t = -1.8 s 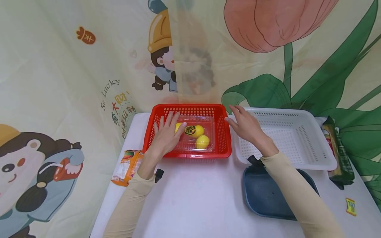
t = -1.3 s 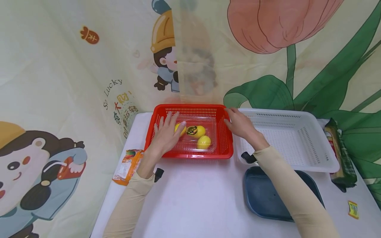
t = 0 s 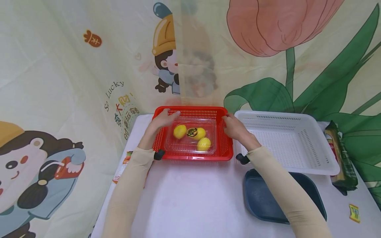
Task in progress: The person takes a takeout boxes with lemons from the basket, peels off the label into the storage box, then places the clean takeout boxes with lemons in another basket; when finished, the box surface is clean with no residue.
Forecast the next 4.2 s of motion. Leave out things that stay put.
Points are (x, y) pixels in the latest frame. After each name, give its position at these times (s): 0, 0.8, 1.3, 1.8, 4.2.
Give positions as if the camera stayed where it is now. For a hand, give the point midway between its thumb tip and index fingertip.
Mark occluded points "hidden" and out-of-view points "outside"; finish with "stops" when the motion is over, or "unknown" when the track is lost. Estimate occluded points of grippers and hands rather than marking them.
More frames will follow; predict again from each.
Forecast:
clear plastic takeout box with lemons: (192, 136) (192, 136) (192, 136) (192, 135) (191, 152)
round black and gold sticker label: (192, 132) (192, 132) (192, 132) (194, 132) (193, 151)
left hand: (175, 112) (177, 120) (174, 122) (176, 121) (167, 128)

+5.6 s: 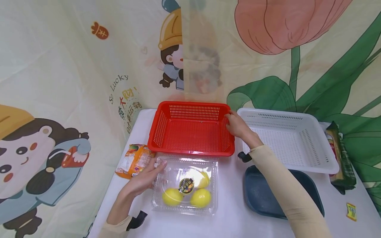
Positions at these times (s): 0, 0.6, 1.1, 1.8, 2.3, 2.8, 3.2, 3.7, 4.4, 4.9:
right hand: (225, 120) (225, 120) (224, 119) (201, 126) (180, 164) (179, 185) (182, 186) stops

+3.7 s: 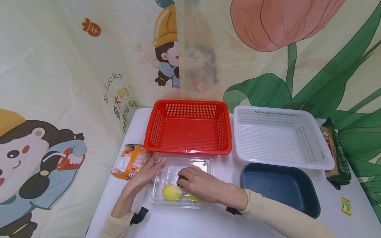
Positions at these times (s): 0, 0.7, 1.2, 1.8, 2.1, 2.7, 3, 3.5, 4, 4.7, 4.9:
round black and gold sticker label: hidden (182, 180) (183, 180) (200, 168) (220, 166) (259, 168) (270, 178) (272, 183) stops
right hand: (179, 187) (181, 187) (182, 187) (198, 179) (218, 173) (259, 172) (270, 180) (273, 184) stops

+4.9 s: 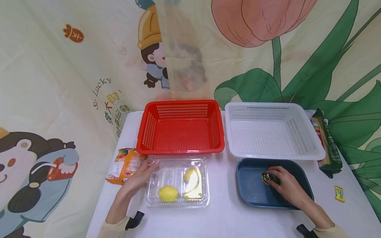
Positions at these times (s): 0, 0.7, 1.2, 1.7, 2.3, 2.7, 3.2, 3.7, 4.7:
right hand: (267, 179) (272, 165) (285, 150) (296, 136) (305, 126) (308, 125) stops

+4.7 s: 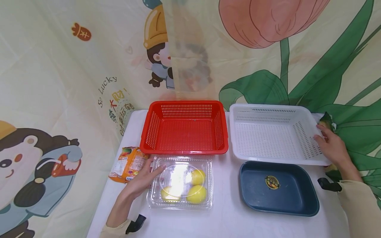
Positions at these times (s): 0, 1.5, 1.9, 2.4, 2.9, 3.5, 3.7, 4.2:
clear plastic takeout box with lemons: (181, 182) (219, 143) (244, 128) (268, 120) (282, 120) (284, 124) stops
left hand: (160, 158) (196, 120) (220, 107) (238, 100) (252, 101) (254, 107) (255, 108) (254, 111)

